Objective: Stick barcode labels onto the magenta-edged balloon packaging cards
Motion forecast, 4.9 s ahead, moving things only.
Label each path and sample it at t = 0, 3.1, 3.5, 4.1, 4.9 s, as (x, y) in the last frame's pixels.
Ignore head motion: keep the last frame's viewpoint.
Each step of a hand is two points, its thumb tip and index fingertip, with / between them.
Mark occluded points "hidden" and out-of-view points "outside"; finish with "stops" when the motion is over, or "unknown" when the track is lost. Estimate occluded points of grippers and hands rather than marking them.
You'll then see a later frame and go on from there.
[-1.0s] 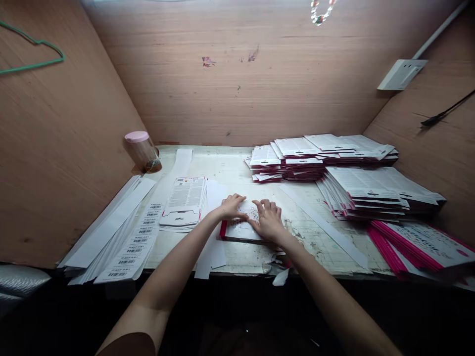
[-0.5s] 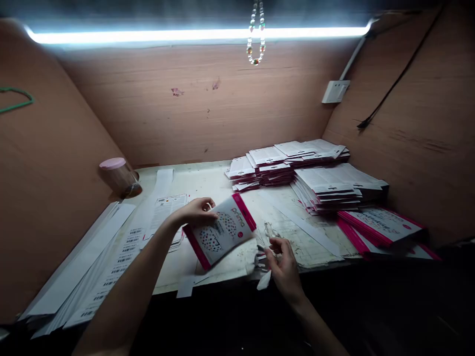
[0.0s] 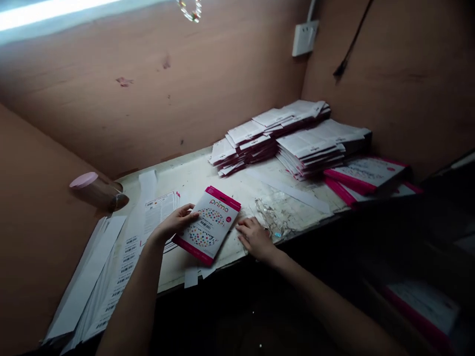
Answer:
white paper strip: (297, 194) (297, 194) (283, 190) (262, 204) (255, 209)
white paper strip: hidden hidden hidden (185, 225) (230, 219)
left hand: (202, 215)/(200, 213) (244, 263)/(241, 244) (217, 271)/(205, 248) (196, 247)/(185, 243) (243, 229)/(229, 221)

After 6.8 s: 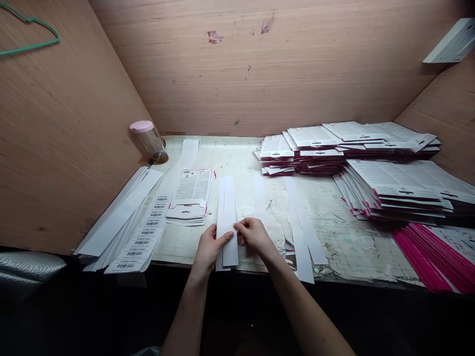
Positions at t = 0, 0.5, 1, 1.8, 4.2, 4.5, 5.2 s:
white paper strip: (229, 218) (233, 216) (240, 216) (251, 223) (228, 244) stops
white paper strip: (221, 216) (221, 218) (228, 212) (237, 210) (203, 242) stops
barcode label sheet: (145, 234) (145, 234) (145, 234) (145, 234) (128, 228) (84, 262) (59, 296)
left hand: (236, 232)/(229, 226) (234, 229)/(222, 222) (220, 225)/(213, 209) (241, 233)/(240, 214) (133, 185)/(134, 187) (84, 231)/(102, 214) (93, 251)/(104, 245)
right hand: (233, 224)/(238, 230) (236, 222)/(239, 230) (244, 221)/(244, 229) (255, 228)/(254, 232) (183, 228)/(179, 223) (130, 237)/(121, 224) (130, 312)/(92, 331)

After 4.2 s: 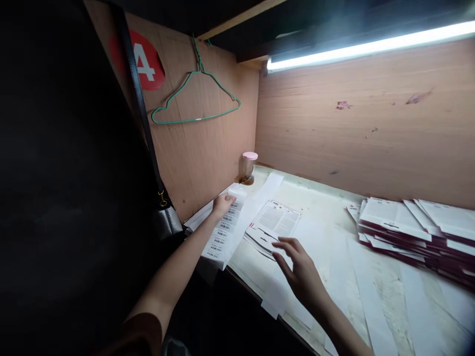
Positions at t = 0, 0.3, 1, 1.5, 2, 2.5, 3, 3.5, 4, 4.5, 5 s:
barcode label sheet: (226, 225) (236, 242) (225, 260) (234, 268) (251, 251) (244, 254) (245, 252) (245, 257) (251, 255) (253, 262) (250, 261)
barcode label: hidden hidden (228, 267) (209, 276) (188, 286) (180, 300) (182, 318) (184, 287) (191, 309) stops
barcode label: hidden hidden hidden hidden hidden hidden hidden (242, 288) (206, 276) stops
left hand: (238, 195)/(235, 197) (234, 219)/(235, 211) (229, 235)/(230, 233) (244, 248)/(245, 238) (251, 232)/(254, 234) (257, 251)/(257, 248) (253, 246)/(251, 238) (253, 242)/(253, 238) (261, 243)/(258, 241) (254, 240)/(255, 238) (253, 240)/(253, 237)
right hand: (275, 253)/(271, 246) (246, 237)/(248, 225) (243, 301)/(232, 296) (253, 284)/(245, 282) (203, 282)/(211, 277) (260, 270)/(255, 261) (259, 270)/(258, 265) (255, 318)/(246, 326) (235, 275)/(259, 264) (266, 272)/(264, 267) (265, 271)/(263, 266)

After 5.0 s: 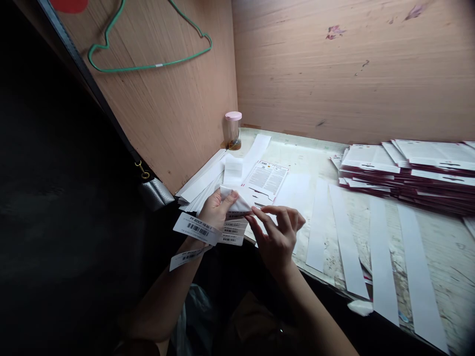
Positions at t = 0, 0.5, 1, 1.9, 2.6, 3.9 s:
barcode label: (189, 256) (188, 232) (196, 234) (197, 242) (192, 229) (197, 222)
barcode label: (197, 228) (192, 206) (199, 209) (203, 216) (197, 205) (199, 200)
barcode label: hidden (215, 259) (206, 257) (206, 263) (204, 252) (208, 247)
barcode label: hidden hidden hidden (243, 211) (195, 276) (198, 272)
barcode label: hidden hidden hidden hidden (240, 209) (233, 240)
left hand: (240, 191)/(241, 190) (239, 182)/(240, 186) (243, 179)/(241, 183) (250, 194)/(247, 188) (240, 179)/(242, 178) (233, 175)/(243, 177)
right hand: (254, 215)/(252, 211) (230, 265)/(241, 277) (227, 248)/(239, 234) (255, 220)/(250, 218) (233, 252)/(244, 237) (250, 250)/(250, 253)

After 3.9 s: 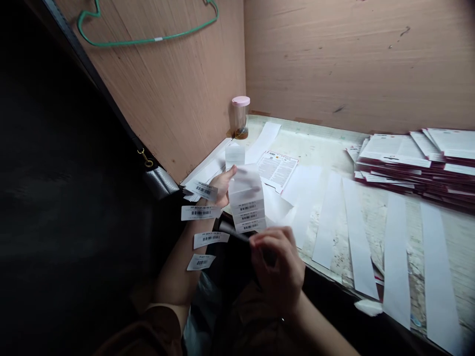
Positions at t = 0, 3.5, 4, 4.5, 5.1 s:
barcode label sheet: (247, 198) (312, 187) stops
barcode label: (200, 213) hidden hidden (345, 267) (386, 269)
barcode label: (202, 190) hidden (341, 247) (362, 261) (397, 263)
left hand: (238, 166)/(249, 168) (372, 240)/(363, 236) (430, 261)/(416, 250) (453, 286)/(418, 224) outside/(468, 249)
right hand: (254, 244)/(254, 248) outside unknown

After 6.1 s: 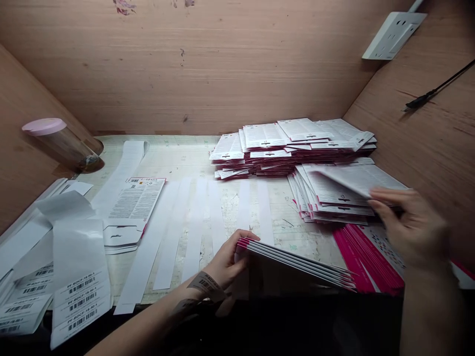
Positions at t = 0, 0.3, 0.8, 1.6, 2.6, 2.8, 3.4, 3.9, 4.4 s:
white paper strip: (266, 220) (266, 220) (266, 220) (271, 263) (282, 272) (282, 276) (280, 272) (275, 237) (280, 251)
barcode label: (206, 286) (206, 287) (215, 228) hidden (236, 237) (237, 239) (241, 238) hidden hidden
stack of magenta-edged balloon cards: (295, 264) (294, 266) (263, 219) (265, 221) (272, 228) (270, 228) (270, 228) (267, 228) (271, 234)
left hand: (258, 254)/(259, 242) (255, 257)/(257, 244) (246, 220)/(235, 202) (255, 238)/(258, 211) (258, 245)/(260, 208) (256, 249)/(266, 208) (260, 253)/(273, 218) (264, 250)/(272, 212) (269, 233)/(271, 210)

